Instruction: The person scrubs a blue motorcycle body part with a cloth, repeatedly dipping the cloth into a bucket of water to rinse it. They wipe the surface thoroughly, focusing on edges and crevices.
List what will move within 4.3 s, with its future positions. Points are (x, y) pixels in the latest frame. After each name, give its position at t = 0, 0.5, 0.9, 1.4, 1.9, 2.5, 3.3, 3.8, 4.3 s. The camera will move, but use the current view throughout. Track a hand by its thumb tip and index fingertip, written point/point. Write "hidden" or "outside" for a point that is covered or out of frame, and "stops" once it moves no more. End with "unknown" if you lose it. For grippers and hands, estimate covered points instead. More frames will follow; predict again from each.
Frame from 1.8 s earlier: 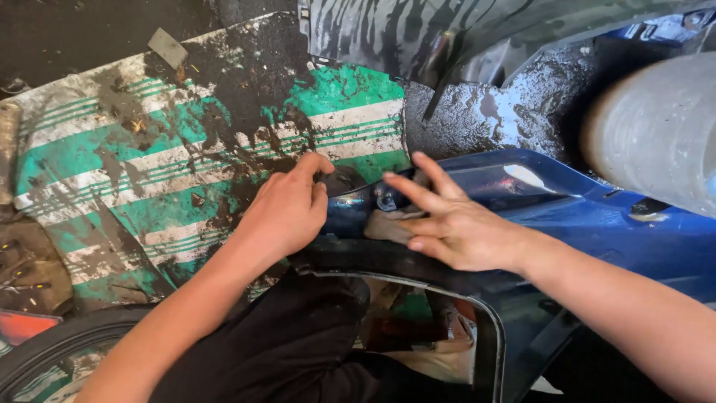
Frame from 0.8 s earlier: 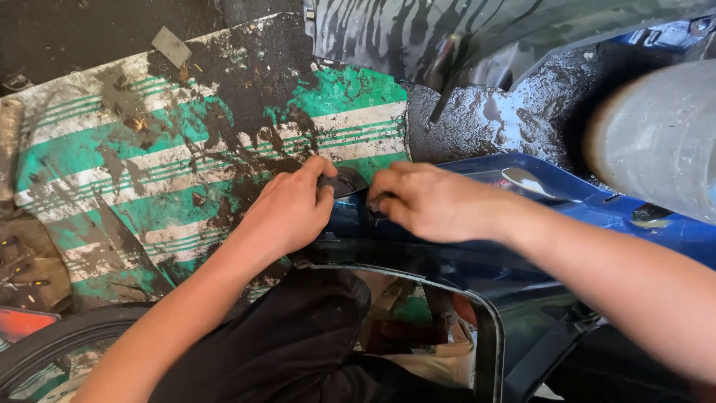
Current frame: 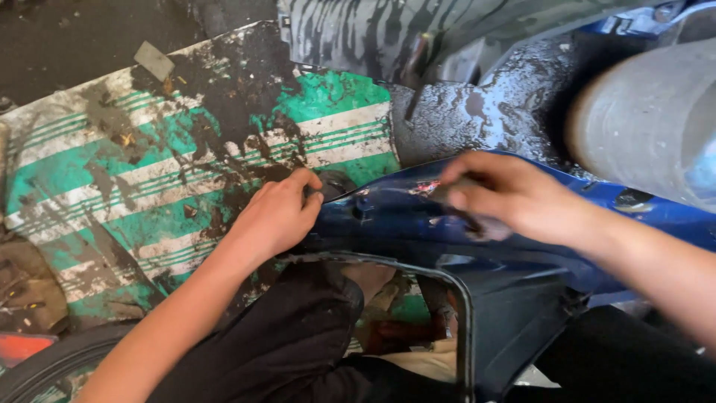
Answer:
grey-brown cleaning cloth: (472, 208) outside outside outside outside outside outside hidden hidden
blue motorcycle body fairing: (509, 241) (505, 232) (504, 230) (499, 229) (522, 231) stops
left hand: (316, 202)/(319, 194) (322, 200)/(311, 198) (325, 199)/(313, 200) (323, 197)/(315, 200) (358, 174)/(346, 151) outside outside outside outside
right hand: (471, 222)/(451, 184) outside (636, 126)/(649, 128) outside (634, 139)/(630, 146) unknown

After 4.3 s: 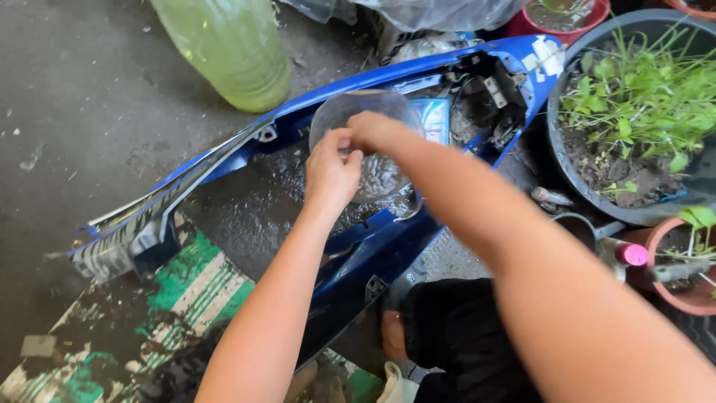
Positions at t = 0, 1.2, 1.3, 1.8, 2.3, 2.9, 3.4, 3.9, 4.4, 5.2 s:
grey-brown cleaning cloth: hidden (369, 132) (372, 139) (377, 129) (377, 109) (397, 116) (378, 117) (369, 183) (293, 303) (219, 318)
blue motorcycle body fairing: (358, 263) (358, 263) (358, 263) (358, 263) (358, 263) (358, 263) (358, 263) (358, 263) (386, 264) (364, 255)
left hand: (355, 154)/(347, 135) (349, 107)/(348, 112) (355, 106)/(347, 110) (361, 66)/(378, 84) (338, 87)/(356, 93) (322, 87)/(365, 95) (341, 163)/(340, 149) (265, 275)/(275, 259) (212, 349)/(214, 385) (211, 359)/(187, 359)
right hand: (355, 150)/(359, 148) (370, 117)/(377, 117) (372, 122)/(372, 115) (368, 154)/(369, 141) (366, 113)/(357, 96) (393, 135)/(377, 123) (376, 133)/(379, 114) (380, 195)/(356, 183) (305, 304)/(292, 299) (244, 319)/(228, 322)

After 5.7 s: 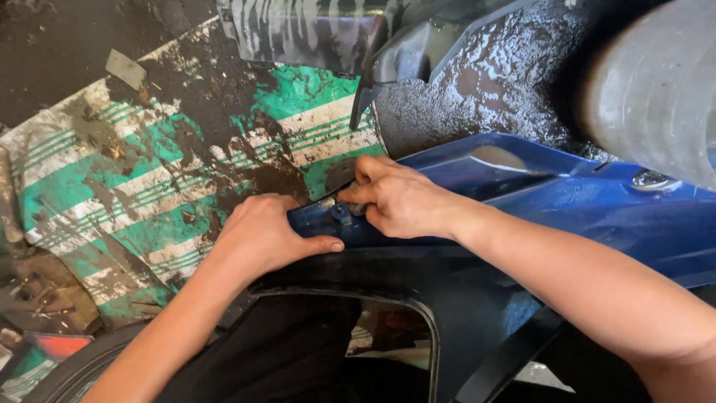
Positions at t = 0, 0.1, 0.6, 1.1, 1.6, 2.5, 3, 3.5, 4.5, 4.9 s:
grey-brown cleaning cloth: (354, 203) (361, 205) (360, 209) (355, 198) (421, 169) (556, 183) (415, 176) (533, 192) (541, 204) (544, 207)
blue motorcycle body fairing: (526, 207) (522, 205) (524, 207) (520, 205) (525, 205) (504, 216) (499, 212) (510, 222) stops
left hand: (336, 246)/(300, 216) (338, 246)/(302, 217) (339, 240)/(300, 215) (334, 236)/(301, 214) (336, 229)/(299, 217) (324, 214)/(293, 217) (328, 220)/(291, 215) (331, 216)/(293, 207) (323, 211)/(294, 219) (324, 202)/(295, 211)
right hand: (370, 208)/(345, 204) (377, 210)/(353, 209) (370, 219)/(352, 211) (365, 206)/(360, 205) (427, 172)/(431, 175) (573, 187)/(564, 186) (427, 181)/(412, 175) (544, 193)/(534, 182) (569, 203)/(547, 195) (541, 177)/(539, 176)

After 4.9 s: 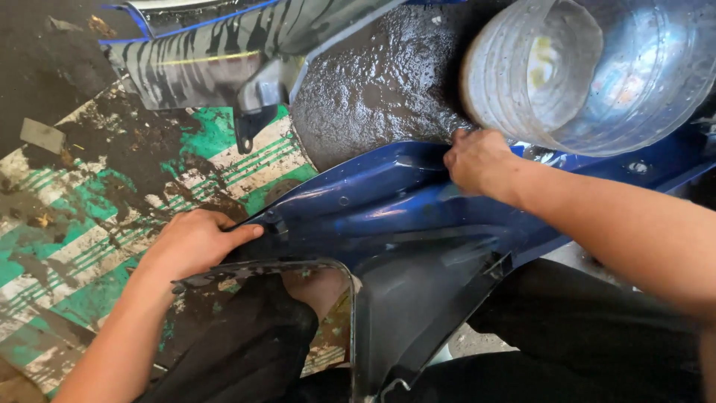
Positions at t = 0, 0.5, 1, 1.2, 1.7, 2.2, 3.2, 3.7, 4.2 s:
grey-brown cleaning cloth: (457, 190) (461, 193) (406, 164) (415, 171) (390, 176) (363, 182) hidden hidden hidden
left hand: (254, 224)/(231, 238) (251, 228)/(227, 240) (249, 225)/(225, 236) (251, 226)/(227, 236) (255, 224)/(230, 236) (247, 229)/(221, 251) (229, 257)/(224, 255) (208, 269)/(239, 236) (220, 248)/(232, 238)
right hand: (457, 165)/(458, 165) (456, 177)/(453, 177) (410, 177)/(410, 162) (426, 179)/(422, 179) (505, 174)/(503, 167) (371, 185)/(359, 186) (651, 125)/(669, 116) (632, 134)/(631, 137) (619, 136)/(613, 129)

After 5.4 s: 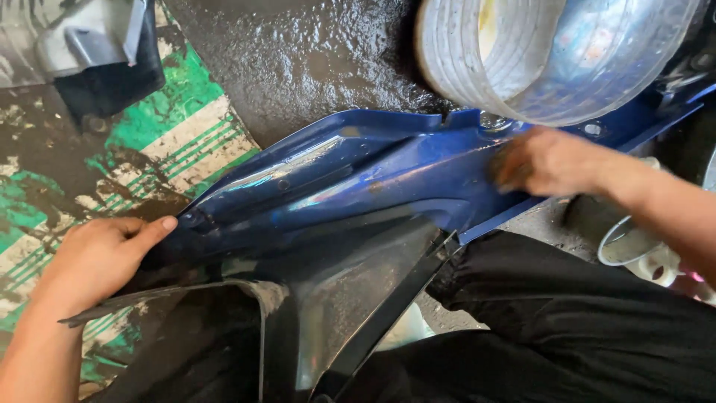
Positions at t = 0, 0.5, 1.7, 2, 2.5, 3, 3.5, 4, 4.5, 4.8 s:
grey-brown cleaning cloth: (506, 168) (485, 201) (500, 4) outside outside outside outside outside outside outside
blue motorcycle body fairing: (397, 179) (397, 185) (412, 173) stops
left hand: (171, 220)/(151, 258) (167, 220)/(149, 252) (151, 194)/(151, 210) (112, 165)/(126, 171) (95, 164)/(122, 158) (108, 181)/(131, 160) (339, 193)/(346, 153) outside outside outside
right hand: (509, 181)/(504, 188) (493, 226)/(478, 227) (539, 6)/outside (455, 34)/(443, 16) outside/(502, 9) outside outside outside outside (602, 21)/outside

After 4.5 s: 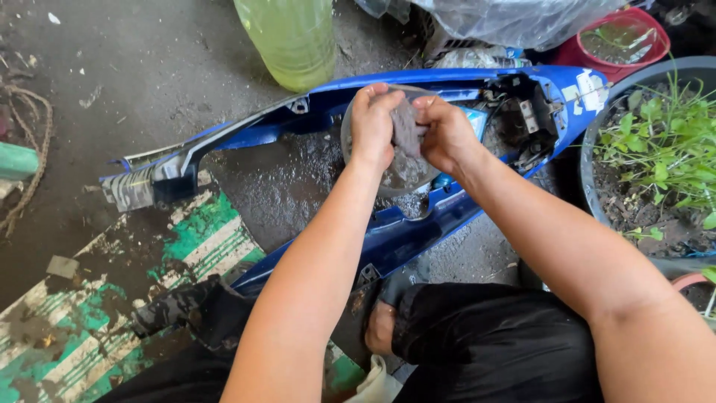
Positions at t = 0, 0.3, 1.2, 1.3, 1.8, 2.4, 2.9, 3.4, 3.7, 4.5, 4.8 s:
grey-brown cleaning cloth: (407, 130) (406, 130) (416, 99) (417, 95) (423, 74) (352, 204) (340, 236) (295, 253) (266, 249) (208, 265) (161, 293)
blue motorcycle body fairing: (375, 242) (375, 242) (375, 242) (375, 242) (375, 242) (375, 242) (375, 242) (358, 265) (344, 254) (315, 253) (316, 249)
left hand: (401, 92)/(392, 85) (424, 105)/(425, 80) (403, 59)/(412, 88) (400, 59)/(411, 93) (441, 57)/(437, 55) (261, 213)/(272, 202) (188, 272)/(191, 293) (211, 315)/(203, 324) (197, 315)/(180, 310) (119, 278)/(151, 284) (102, 275)/(148, 279)
right hand: (414, 114)/(415, 103) (390, 142)/(386, 125) (394, 139)/(396, 146) (395, 138)/(398, 147) (408, 80)/(412, 60) (358, 228)/(351, 214) (340, 240)/(343, 233) (294, 254)/(296, 252) (266, 252)/(264, 247) (203, 269)/(191, 270) (168, 284)/(161, 288)

